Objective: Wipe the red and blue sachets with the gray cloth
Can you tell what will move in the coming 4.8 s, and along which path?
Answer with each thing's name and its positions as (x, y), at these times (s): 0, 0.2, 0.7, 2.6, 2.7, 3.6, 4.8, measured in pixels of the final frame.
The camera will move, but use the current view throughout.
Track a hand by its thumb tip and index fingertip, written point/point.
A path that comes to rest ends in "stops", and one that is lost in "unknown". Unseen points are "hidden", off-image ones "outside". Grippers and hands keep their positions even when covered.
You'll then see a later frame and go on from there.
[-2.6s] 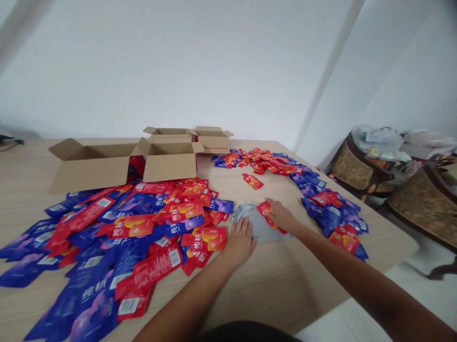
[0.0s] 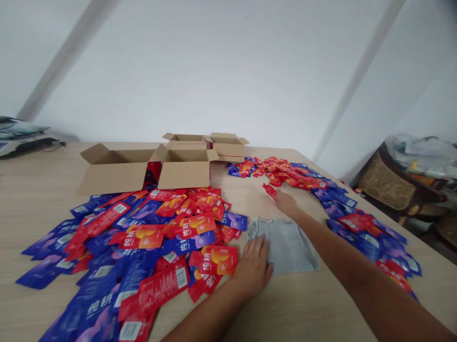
gray cloth: (281, 246) (281, 246) (279, 247) (274, 237) (274, 237) (284, 248) (279, 249)
red sachet: (271, 192) (277, 212) (292, 230) hidden hidden hidden hidden
right hand: (276, 198)/(274, 197) (280, 212)/(278, 217) (292, 225)/(296, 223) (248, 180)/(250, 174) (252, 182)/(253, 176) unknown

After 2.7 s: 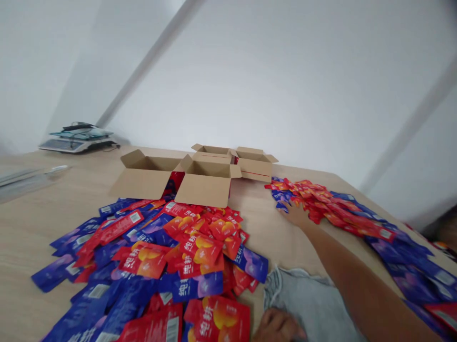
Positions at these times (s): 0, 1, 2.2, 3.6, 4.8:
gray cloth: (308, 304) (328, 341) (319, 340) (314, 328) (321, 334)
blue sachet: hidden hidden (316, 271) (302, 286) (194, 225)
blue sachet: hidden (347, 274) (347, 274) (347, 274) (322, 292)
left hand: outside outside/(315, 341) outside outside/(302, 341) outside/(295, 312)

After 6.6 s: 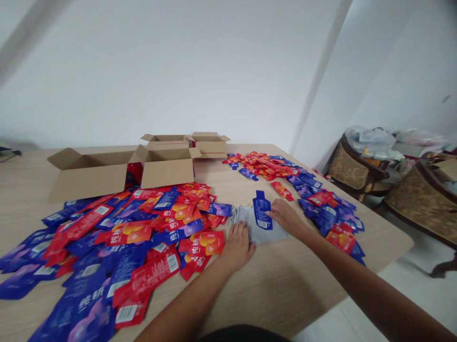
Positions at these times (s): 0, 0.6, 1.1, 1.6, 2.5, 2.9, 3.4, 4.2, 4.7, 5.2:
gray cloth: (258, 225) (259, 225) (253, 223) (259, 220) (252, 220) (253, 221) (250, 220) (256, 220) (259, 223) (259, 223)
blue sachet: (262, 211) (262, 207) (250, 205) (178, 194) hidden hidden hidden hidden hidden hidden
red sachet: (281, 191) (281, 191) (281, 191) (281, 191) (264, 216) (262, 218) (257, 217) (259, 213) (258, 196) (250, 197)
left hand: (253, 244)/(251, 229) (253, 245)/(253, 235) (253, 245)/(255, 237) (252, 244)/(255, 236) (254, 243)/(248, 225) (254, 245)/(248, 224) (254, 245)/(250, 228) (255, 244)/(258, 235) stops
right hand: (267, 213)/(269, 217) (263, 201)/(264, 201) (242, 204)/(245, 206) unknown

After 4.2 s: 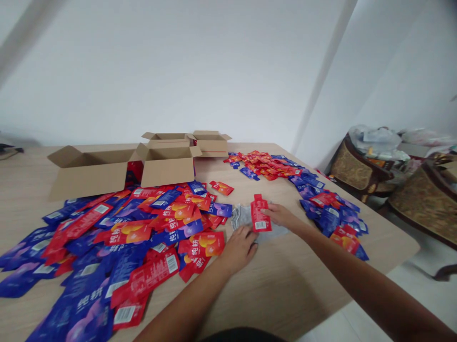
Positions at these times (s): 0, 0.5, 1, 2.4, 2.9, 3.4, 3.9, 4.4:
red sachet: (261, 214) (259, 197) (251, 198) hidden hidden hidden hidden hidden
blue sachet: (249, 174) (249, 174) (249, 174) (265, 193) (273, 217) (262, 225) (273, 221) (250, 206)
left hand: (256, 246)/(259, 237) (254, 244)/(260, 239) (253, 244)/(259, 239) (256, 242)/(252, 226) stops
right hand: (263, 210)/(263, 217) (262, 196)/(263, 194) (253, 202)/(250, 204) (271, 193)/(267, 193) (267, 212)/(274, 209) (257, 218)/(266, 214) (271, 220)/(265, 215) (255, 216)/(251, 209)

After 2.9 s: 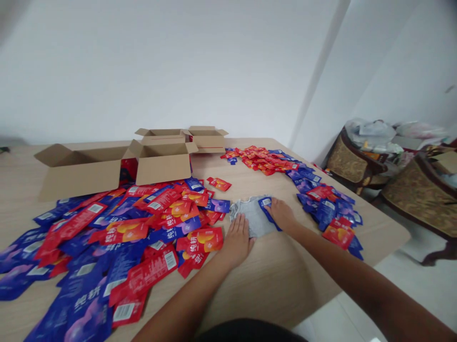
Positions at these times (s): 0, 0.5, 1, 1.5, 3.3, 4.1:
blue sachet: (270, 212) (259, 220) (270, 216) (247, 202) (249, 195) (175, 204)
right hand: (265, 207)/(271, 204) (255, 213)/(263, 209) (268, 215)/(262, 210) (253, 212)/(249, 204) (249, 199)/(248, 181) unknown

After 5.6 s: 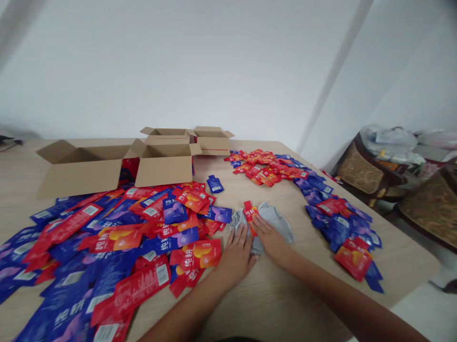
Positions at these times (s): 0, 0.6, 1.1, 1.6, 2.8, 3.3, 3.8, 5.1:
red sachet: (251, 217) (263, 222) (257, 205) hidden hidden hidden hidden hidden
red sachet: hidden hidden hidden (240, 197) (254, 230) (268, 214) (264, 210) (179, 209)
left hand: (258, 258)/(254, 236) (257, 259)/(258, 238) (256, 259)/(262, 245) (256, 260)/(262, 246) (258, 258)/(253, 233) (257, 259)/(260, 239) (256, 259)/(262, 246) (256, 261)/(262, 246)
right hand: (260, 238)/(247, 225) (278, 223)/(271, 224) (256, 215)/(256, 206) (242, 192)/(239, 186) (263, 237)/(253, 222) (273, 219)/(265, 205) (258, 220)/(254, 211) (248, 187)/(247, 183)

